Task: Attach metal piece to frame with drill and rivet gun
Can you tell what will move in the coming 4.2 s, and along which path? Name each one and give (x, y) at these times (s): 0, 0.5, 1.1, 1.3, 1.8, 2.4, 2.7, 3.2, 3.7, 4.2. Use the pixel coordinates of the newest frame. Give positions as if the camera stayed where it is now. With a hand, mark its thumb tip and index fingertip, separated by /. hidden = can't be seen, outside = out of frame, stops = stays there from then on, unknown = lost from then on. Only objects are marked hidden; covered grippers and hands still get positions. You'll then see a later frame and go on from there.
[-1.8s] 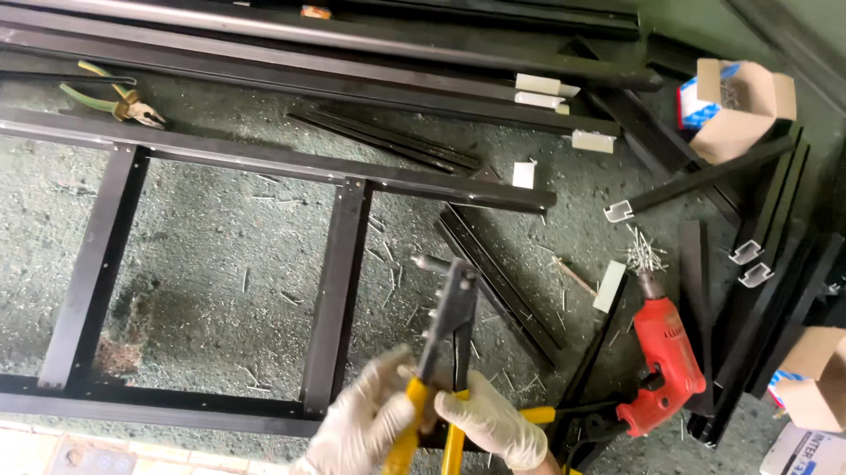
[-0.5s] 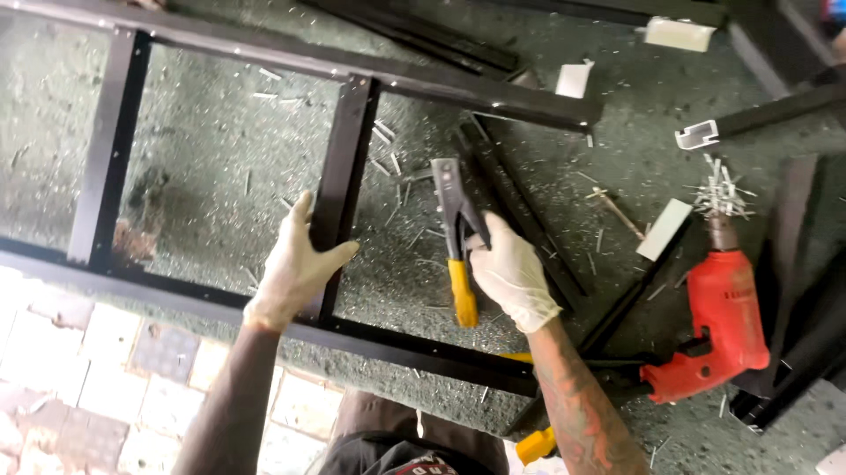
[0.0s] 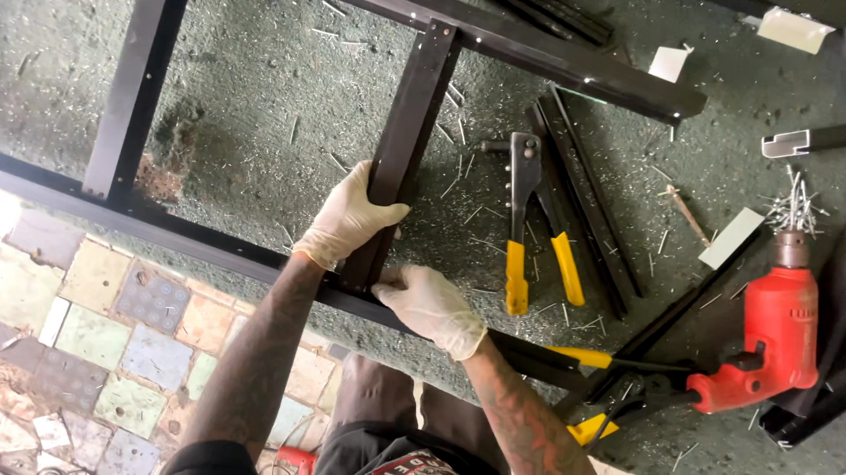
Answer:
left hand: (409, 212)/(392, 174) (404, 204)/(391, 181) (400, 205)/(388, 185) (399, 207)/(387, 185) (392, 208)/(378, 140) (389, 216)/(373, 150) (404, 223)/(382, 162) (393, 220)/(390, 195) (407, 209)/(393, 189) (402, 210)/(395, 192)
right hand: (371, 289)/(373, 280) (373, 291)/(379, 288) (373, 287)/(373, 285) (373, 285)/(371, 283) (366, 285)/(371, 286) (383, 283)/(377, 277) (383, 287)/(371, 273) (374, 286)/(369, 280) (370, 281)/(370, 275) (825, 373)/(781, 396)

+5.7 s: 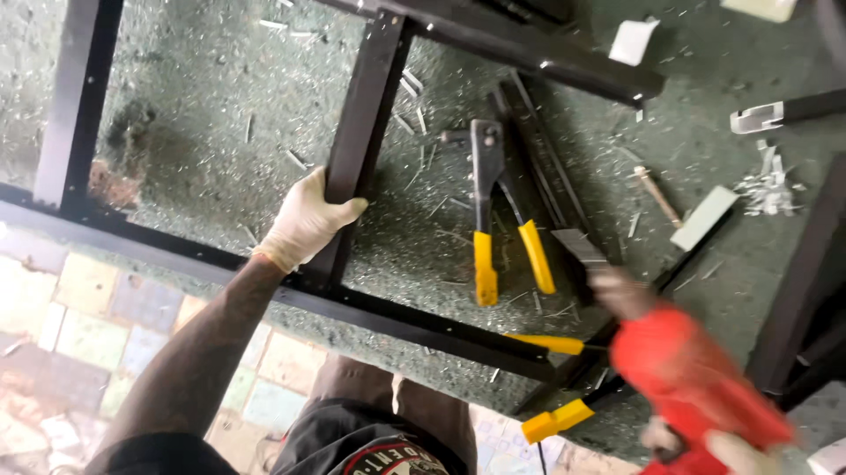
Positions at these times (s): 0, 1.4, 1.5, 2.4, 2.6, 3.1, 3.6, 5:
red electric drill: (687, 383) (517, 268) (516, 266) stops
black ladder-like metal frame: (360, 139) (367, 96) (366, 104) stops
left hand: (364, 202)/(355, 185) (380, 162)/(367, 148) stops
right hand: (713, 431)/(674, 396) (511, 285)/(514, 262) (511, 285)/(514, 262) (511, 270)/(513, 260) stops

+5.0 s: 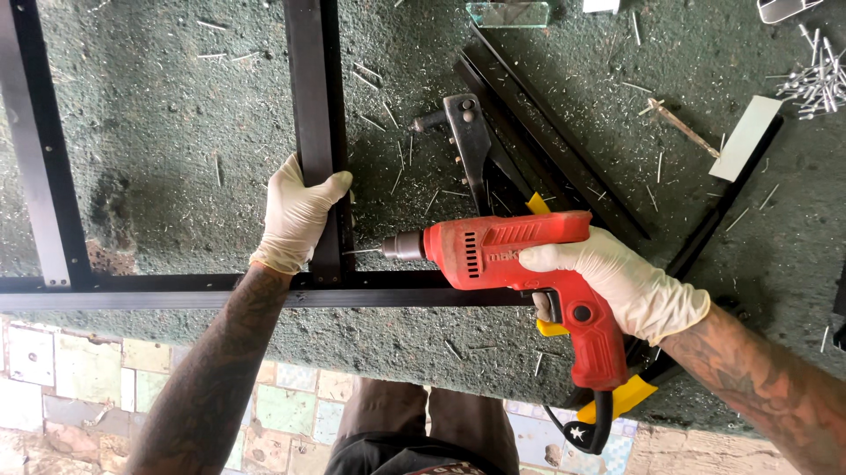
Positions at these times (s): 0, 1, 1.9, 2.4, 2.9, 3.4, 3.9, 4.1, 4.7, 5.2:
red electric drill: (518, 252) (542, 143) (520, 135) (523, 129) stops
right hand: (517, 260)/(521, 243) (545, 149)/(539, 138) (519, 134)/(519, 127) (521, 128)/(516, 120) stops

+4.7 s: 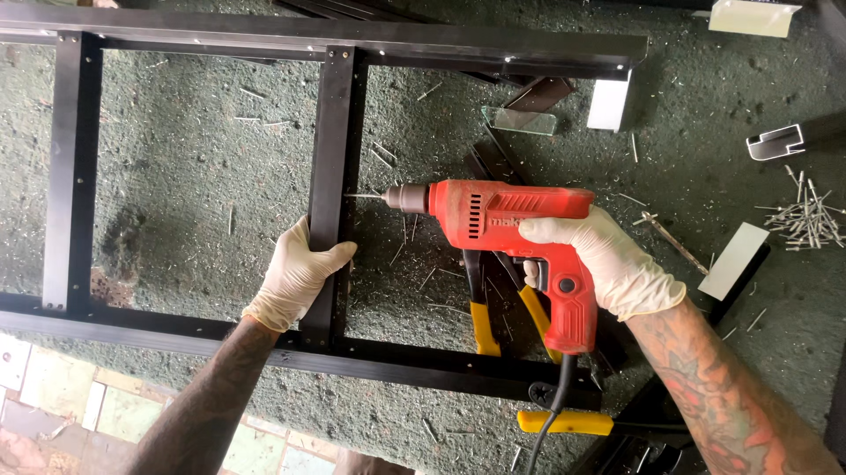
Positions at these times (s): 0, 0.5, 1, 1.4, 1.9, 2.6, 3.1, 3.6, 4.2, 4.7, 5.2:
hand rivet gun with yellow grips: (490, 277) (490, 277) (490, 277) (490, 277) (490, 277) (490, 277) (485, 270) (506, 253) (396, 418) (393, 430) (405, 403)
red electric drill: (518, 218) (518, 217) (518, 218) (518, 217) (583, 242) (738, 289) (718, 290) stops
left hand: (354, 244)/(342, 232) (355, 245)/(343, 231) (355, 245)/(341, 234) (357, 246)/(343, 231) (362, 248)/(347, 236) (363, 237)/(322, 221) (371, 316)/(341, 296) (385, 423)/(354, 272) (425, 435)/(398, 387) (386, 456)/(368, 442) (369, 438)/(374, 413)
right hand: (518, 230)/(516, 217) (517, 226)/(513, 214) (518, 230)/(515, 215) (515, 227)/(512, 213) (588, 252)/(587, 237) (757, 274)/(720, 304) (466, 313)/(526, 291) (485, 284)/(521, 265) (837, 156)/outside (741, 193)/(730, 191) outside/(376, 474)

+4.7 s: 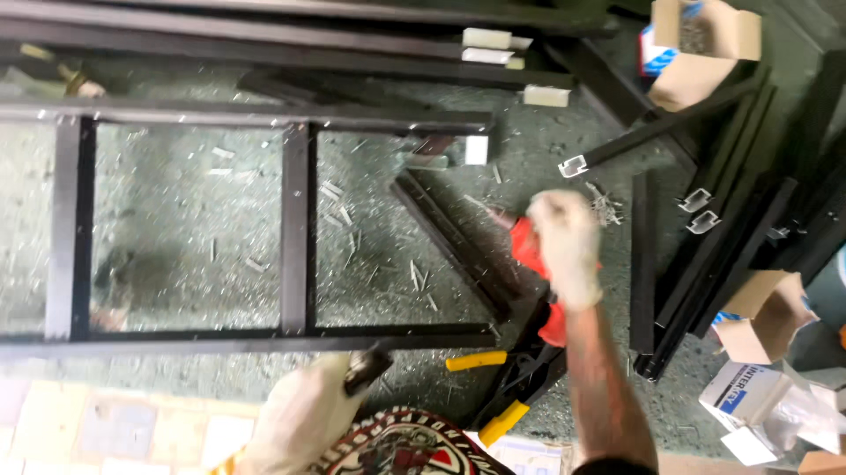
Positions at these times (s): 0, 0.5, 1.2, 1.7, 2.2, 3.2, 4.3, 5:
hand rivet gun with yellow grips: (366, 371) (369, 379) (324, 387) (367, 385) (346, 390) (332, 384) (326, 387) (332, 380)
small silver blind rivet: hidden (356, 388) (301, 351) (338, 305) (313, 326) hidden hidden hidden
left hand: (363, 390)/(350, 388) (344, 411)/(345, 396) (335, 417)/(330, 397) (341, 321)/(317, 315) (346, 286)/(317, 296) (343, 282)/(322, 288) stops
right hand: (540, 210)/(537, 208) (361, 380)/(363, 376) (310, 459)/(347, 329) (349, 459)/(338, 386) (325, 447)/(327, 399) (321, 436)/(308, 416) (323, 386)/(300, 409) (396, 368)/(386, 398)

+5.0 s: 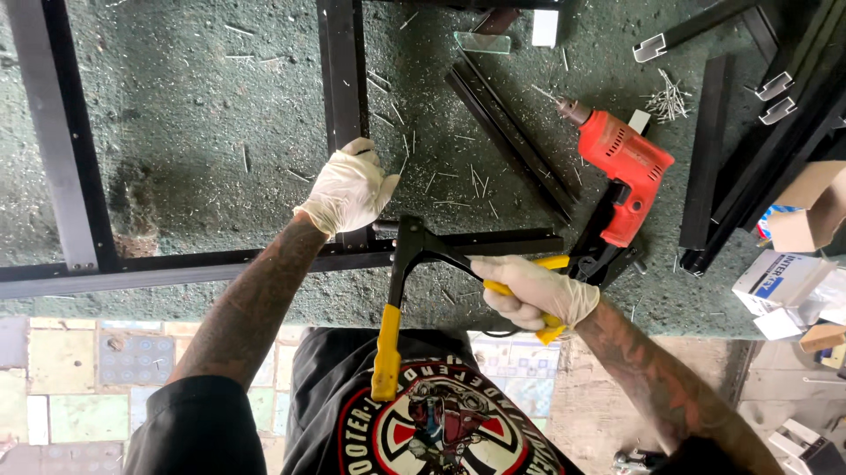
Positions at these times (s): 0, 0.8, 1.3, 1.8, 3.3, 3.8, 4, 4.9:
hand rivet gun with yellow grips: (412, 280) (424, 283) (424, 277) (417, 283) (416, 287) (466, 278) (434, 251) (430, 313)
left hand: (396, 180)/(371, 189) (395, 181)/(368, 190) (397, 180)/(371, 191) (395, 172)/(364, 192) (395, 172)/(364, 190) (382, 171)/(387, 148) (471, 262)/(446, 232) unknown
right hand: (478, 263)/(468, 294) (440, 270)/(419, 313) (480, 254)/(463, 268) (419, 280)/(394, 314) (403, 282)/(390, 313) (436, 270)/(429, 294) (417, 283)/(419, 287) (668, 90)/(669, 79)

